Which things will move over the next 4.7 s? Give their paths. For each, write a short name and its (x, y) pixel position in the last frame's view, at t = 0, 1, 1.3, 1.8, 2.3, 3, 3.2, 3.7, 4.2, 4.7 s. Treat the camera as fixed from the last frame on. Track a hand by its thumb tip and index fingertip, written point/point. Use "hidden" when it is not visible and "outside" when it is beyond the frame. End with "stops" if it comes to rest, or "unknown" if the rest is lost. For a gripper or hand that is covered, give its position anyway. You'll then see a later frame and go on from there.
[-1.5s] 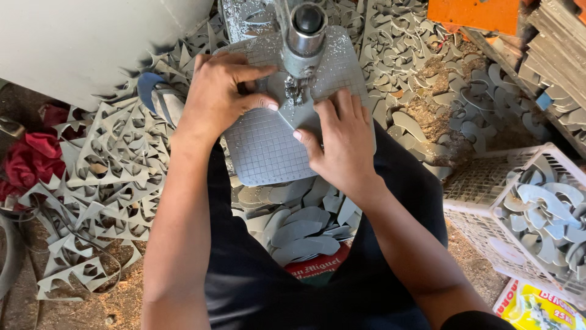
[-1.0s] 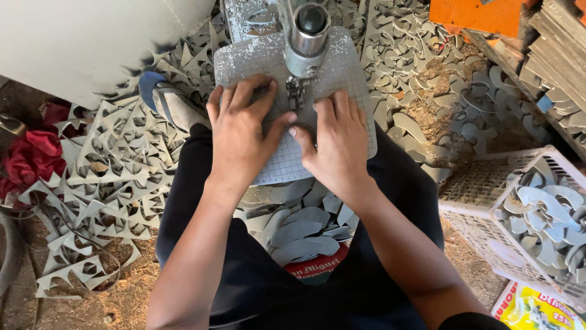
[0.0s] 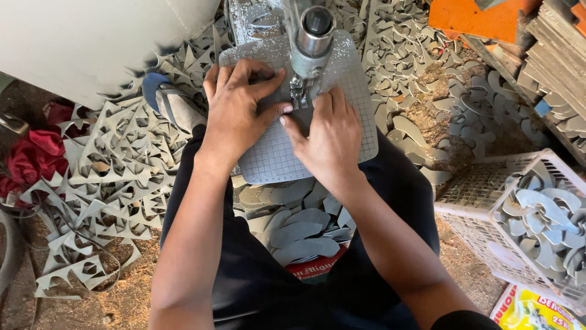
curved grey sheet piece: (298, 108) (300, 114) (298, 114) (294, 110) (288, 107) (282, 99) (282, 96) (282, 93) (283, 89) (282, 74)
left hand: (286, 111)/(284, 75) (321, 157)/(277, 92) (318, 159)/(276, 85) (305, 160)/(264, 83) (285, 154)/(245, 75) (269, 137)/(229, 68) (266, 134)/(229, 68) (262, 121)/(223, 66) (254, 108)/(218, 45) (259, 81)/(228, 20)
right hand: (286, 119)/(314, 107) (326, 114)/(318, 88) (327, 113)/(318, 88) (329, 114)/(318, 88) (331, 117)/(320, 95) (329, 121)/(318, 102) (329, 121)/(317, 103) (329, 123)/(317, 106) (328, 124)/(315, 107) (323, 128)/(314, 103)

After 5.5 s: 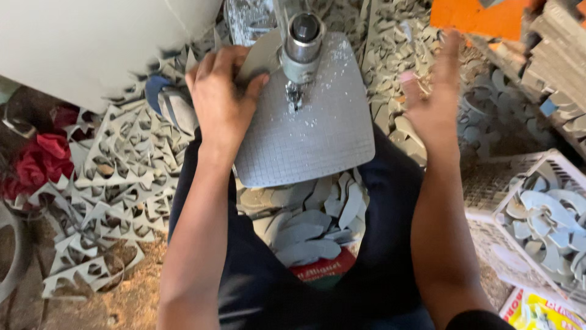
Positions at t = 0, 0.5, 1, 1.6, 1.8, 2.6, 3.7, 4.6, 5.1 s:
curved grey sheet piece: (261, 55) (244, 149) (499, 94) hidden hidden hidden hidden hidden hidden
curved grey sheet piece: hidden hidden hidden hidden hidden (325, 148) (310, 145) (312, 125) (310, 124)
left hand: (263, 81)/(246, 60) (202, 161)/(205, 157) (298, 128)/(293, 130) (266, 125)/(258, 150) (269, 125)/(262, 148) (294, 149)/(290, 127) (285, 168)/(276, 136) (287, 146)/(277, 131) (285, 142)/(275, 129)
right hand: (406, 78)/(440, 42) (355, 131)/(346, 127) (521, 125)/(516, 134) (316, 172)/(322, 160) (308, 173)/(313, 170) (379, 136)/(405, 106) (336, 159)/(335, 132) (332, 130)/(330, 105) (329, 127)/(328, 104)

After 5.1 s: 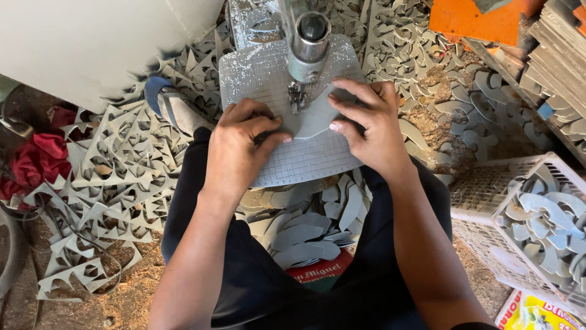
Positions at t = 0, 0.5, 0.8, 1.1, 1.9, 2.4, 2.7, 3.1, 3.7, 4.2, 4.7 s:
curved grey sheet piece: (311, 121) (309, 120) (307, 119) (306, 117) (300, 113) (303, 116) (307, 122) (306, 119) (304, 118) (302, 119) (298, 119)
left hand: (287, 139)/(277, 126) (281, 134)/(276, 117) (280, 131)/(276, 112) (276, 125)/(276, 104) (273, 105)/(270, 79) (297, 129)/(268, 86) (295, 130)/(272, 84) (294, 128)/(278, 77) (289, 121)/(286, 73) (287, 111)/(284, 71) (285, 102)/(284, 67)
right hand: (329, 125)/(329, 102) (329, 124)/(331, 103) (327, 126)/(333, 106) (322, 127)/(337, 114) (308, 137)/(332, 126) (306, 138)/(329, 125) (323, 150)/(333, 112) (314, 152)/(334, 123) (301, 148)/(330, 128) (292, 146)/(319, 130) (284, 140)/(312, 125)

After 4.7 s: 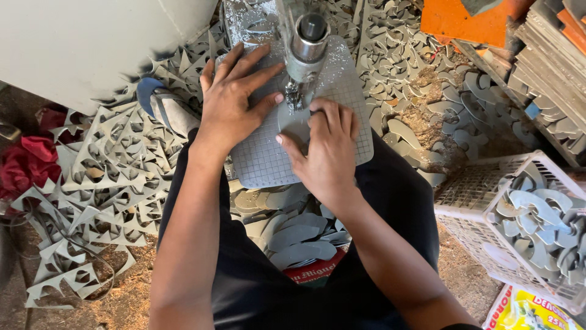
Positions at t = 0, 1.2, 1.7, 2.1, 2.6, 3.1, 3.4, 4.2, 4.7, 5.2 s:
curved grey sheet piece: (294, 119) (293, 112) (295, 106) (296, 101) (297, 95) (298, 90) (298, 87) (296, 82) (255, 43) (250, 108)
left hand: (281, 102)/(280, 67) (297, 139)/(279, 100) (291, 135)/(278, 95) (289, 132)/(277, 94) (288, 128)/(277, 93) (284, 122)/(279, 99) (284, 119)/(278, 96) (281, 114)/(276, 92) (255, 79)/(247, 63) (273, 168)/(270, 166)
right hand: (280, 140)/(308, 126) (320, 123)/(312, 93) (318, 123)/(314, 93) (318, 123)/(315, 92) (319, 122)/(316, 92) (318, 121)/(317, 92) (318, 120)/(317, 90) (316, 116)/(317, 87) (326, 101)/(330, 73) (310, 180)/(307, 153)

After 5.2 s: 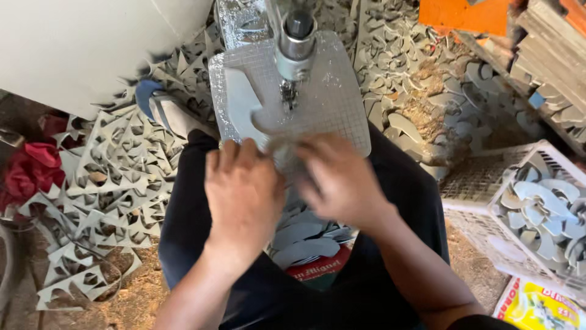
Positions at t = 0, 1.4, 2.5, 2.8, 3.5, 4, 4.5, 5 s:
curved grey sheet piece: hidden hidden (306, 139) (306, 135) (306, 131) (304, 129) (302, 127) (299, 122)
left hand: (270, 171)/(267, 168) (243, 114)/(243, 111) (290, 149)/(278, 124) (294, 153)/(279, 123) (295, 145)/(280, 119) (291, 141)/(278, 114) (286, 138)/(279, 110) (281, 131)/(279, 102)
right hand: (309, 181)/(305, 154) (296, 198)/(280, 173) (326, 167)/(326, 129) (327, 158)/(326, 126) (325, 152)/(326, 121) (320, 150)/(329, 120) (317, 148)/(330, 118) (310, 147)/(328, 122)

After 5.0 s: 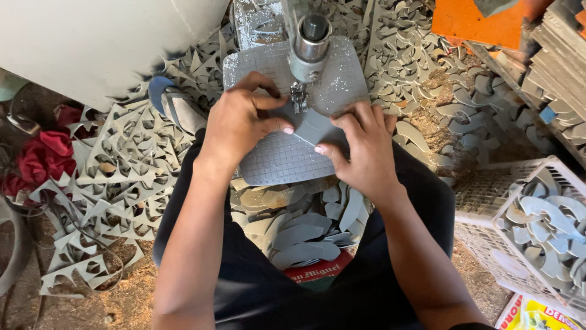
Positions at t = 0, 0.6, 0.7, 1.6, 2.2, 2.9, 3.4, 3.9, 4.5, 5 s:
left hand: (288, 130)/(288, 102) (287, 123)/(287, 90) (286, 122)/(286, 88) (283, 118)/(276, 83) (292, 125)/(281, 82) (295, 123)/(283, 84) (292, 121)/(287, 81) (291, 117)/(290, 80) (297, 145)/(283, 99) (307, 149)/(282, 96)
right hand: (316, 148)/(335, 123) (312, 144)/(333, 122) (310, 143)/(331, 121) (306, 137)/(328, 115) (298, 135)/(324, 119) (322, 160)/(325, 119) (317, 168)/(319, 120) (309, 169)/(317, 118) (295, 167)/(316, 118) (292, 161)/(314, 117)

